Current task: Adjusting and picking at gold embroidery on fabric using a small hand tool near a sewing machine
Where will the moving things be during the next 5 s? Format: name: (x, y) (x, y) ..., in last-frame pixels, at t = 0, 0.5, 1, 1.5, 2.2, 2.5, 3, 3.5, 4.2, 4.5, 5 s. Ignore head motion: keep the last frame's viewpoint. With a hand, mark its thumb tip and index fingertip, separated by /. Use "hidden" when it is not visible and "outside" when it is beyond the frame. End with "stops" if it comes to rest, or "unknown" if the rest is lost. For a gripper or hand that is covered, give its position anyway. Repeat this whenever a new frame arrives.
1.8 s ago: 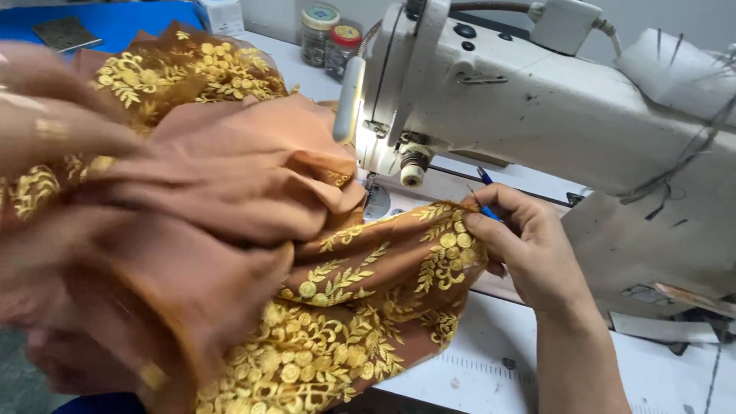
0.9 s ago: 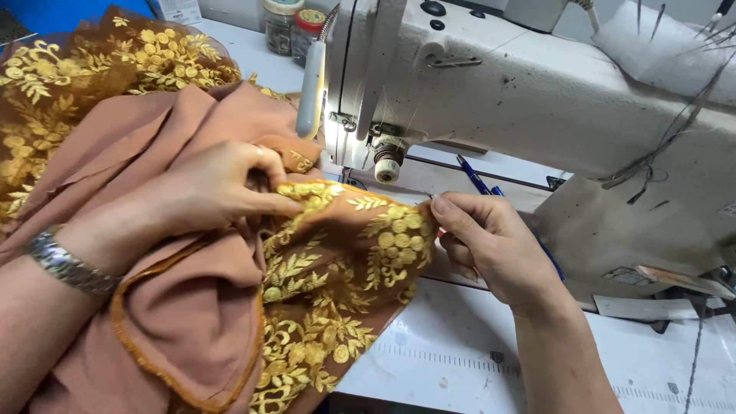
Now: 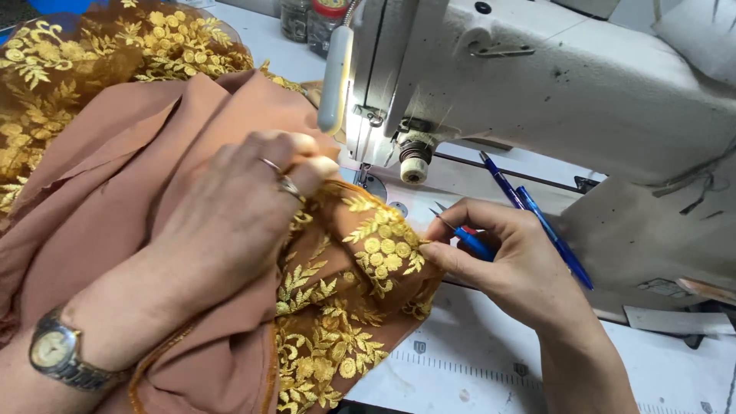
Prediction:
brown garment with gold embroidery: (207, 207) (210, 207) (219, 190) (218, 194) (215, 191) (220, 190) (223, 192) (224, 195) stops
blue seam ripper: (469, 239) (465, 249) (472, 223) (469, 222) (468, 212) (452, 224) (436, 237) (444, 231) (425, 232) (459, 218) (446, 221)
left hand: (297, 211)/(324, 167) (368, 234)/(376, 220) (370, 219)/(348, 213) (364, 218)/(362, 229) (366, 218)/(363, 231) (366, 221)/(376, 215) (341, 216)/(365, 227) (376, 253)/(374, 238) (376, 234)/(378, 233) (372, 236)/(375, 238) (373, 239)/(374, 233)
right hand: (424, 249)/(431, 249) (422, 256)/(424, 254) (442, 219)/(441, 222) (436, 216)/(438, 221) (441, 203)/(432, 203) (415, 222)/(411, 208) (393, 244)/(401, 242) (409, 218)/(405, 232) (388, 225)/(386, 208) (421, 200)/(425, 204) (408, 208)/(414, 213)

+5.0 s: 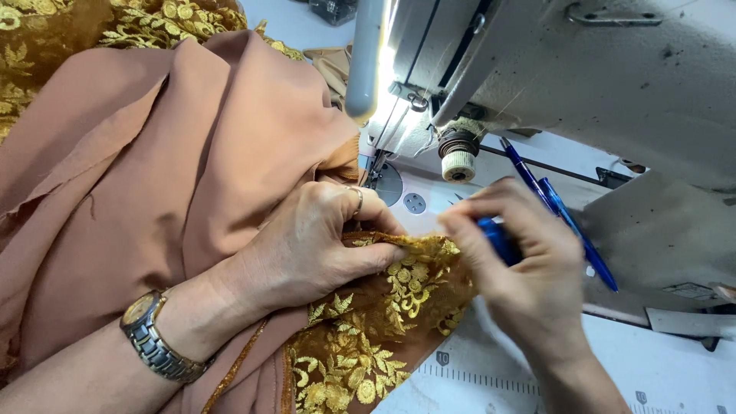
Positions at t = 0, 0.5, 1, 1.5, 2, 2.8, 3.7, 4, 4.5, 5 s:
brown garment with gold embroidery: (221, 204) (223, 201) (225, 201) (227, 201) (227, 199) (226, 204) (224, 204) (228, 199) (229, 198) (240, 191)
blue seam ripper: (495, 236) (483, 252) (469, 246) (459, 252) (474, 238) (474, 234) (523, 228) (476, 244) (537, 214) (523, 219)
left hand: (401, 252)/(401, 244) (370, 231)/(410, 232) (387, 225)/(382, 207) (422, 284)/(424, 251) (384, 247)/(383, 224) (405, 234)/(386, 255) (391, 216)/(378, 250) (408, 241)/(399, 264) (410, 237)/(377, 263) (409, 245)/(393, 265)
right hand: (447, 218)/(453, 223) (428, 262)/(420, 228) (419, 240)/(424, 245) (412, 246)/(414, 250) (436, 227)/(436, 228) (434, 219)/(426, 215) (463, 215)/(477, 221) (427, 235)/(415, 204) (495, 199)/(489, 203) (487, 203)/(467, 216)

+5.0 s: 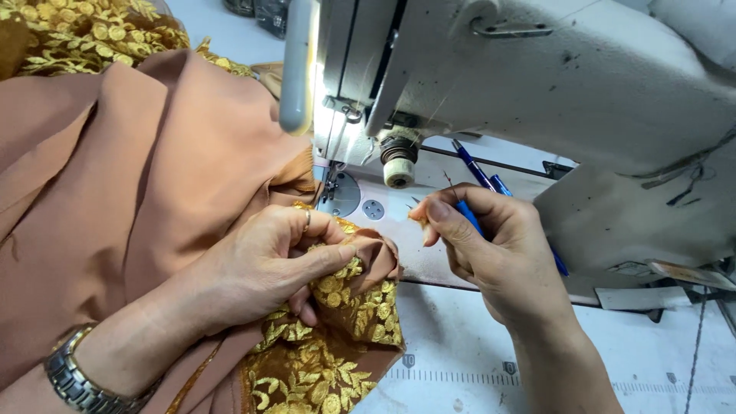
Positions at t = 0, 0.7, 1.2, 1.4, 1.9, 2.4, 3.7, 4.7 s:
blue seam ripper: (467, 216) (436, 242) (414, 260) (460, 234) (441, 254) (422, 274) (423, 276) (424, 280)
left hand: (364, 251)/(350, 273) (356, 252)/(353, 260) (351, 238)/(341, 259) (351, 238)/(341, 259) (354, 239)/(346, 249) (347, 222)/(348, 244) (351, 230)/(349, 254) (352, 235)/(352, 252)
right hand: (433, 204)/(417, 218) (433, 216)/(390, 227) (363, 271)/(367, 272) (405, 234)/(415, 243) (395, 230)/(358, 233) (376, 240)/(353, 226) stops

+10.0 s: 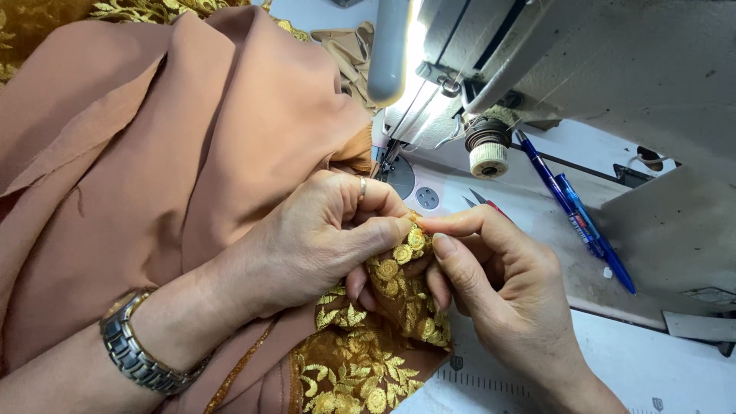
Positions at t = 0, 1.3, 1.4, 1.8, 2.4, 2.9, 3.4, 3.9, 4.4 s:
brown garment with gold embroidery: (230, 193) (229, 195) (228, 196) (226, 198) (217, 200) (228, 192) (221, 194) (226, 193) (229, 193)
blue seam ripper: hidden hidden hidden hidden hidden (486, 248) (485, 248) (491, 285) (488, 285)
left hand: (406, 229)/(406, 255) (411, 228)/(403, 257) (412, 228)/(403, 257) (410, 229)/(403, 257) (417, 218)/(406, 248) (416, 221)/(402, 247) (407, 218)/(391, 242) (405, 209)/(400, 236) (408, 210)/(400, 241)
right hand: (439, 245)/(418, 231) (438, 245)/(420, 236) (438, 244)/(421, 235) (436, 244)/(423, 239) (436, 242)/(418, 232) (438, 234)/(437, 232) (443, 230)/(441, 210) (438, 239)/(414, 214) (433, 240)/(412, 218)

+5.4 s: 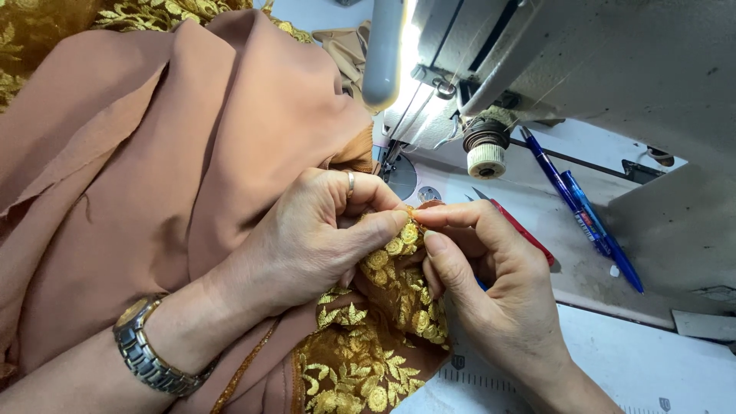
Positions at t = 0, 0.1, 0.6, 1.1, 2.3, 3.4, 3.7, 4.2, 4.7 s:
left hand: (413, 213)/(404, 241) (413, 213)/(405, 241) (413, 213)/(405, 242) (412, 214)/(407, 242) (414, 218)/(412, 243) (414, 221)/(414, 243) (414, 220)/(414, 243) (415, 219)/(411, 248) (422, 239)/(407, 265)
right hand: (431, 239)/(415, 222) (431, 239)/(416, 224) (430, 239)/(418, 226) (434, 243)/(418, 228) (441, 245)/(425, 230) (440, 246)/(424, 229) (439, 244)/(425, 230) (439, 242)/(428, 234) (430, 243)/(441, 250)

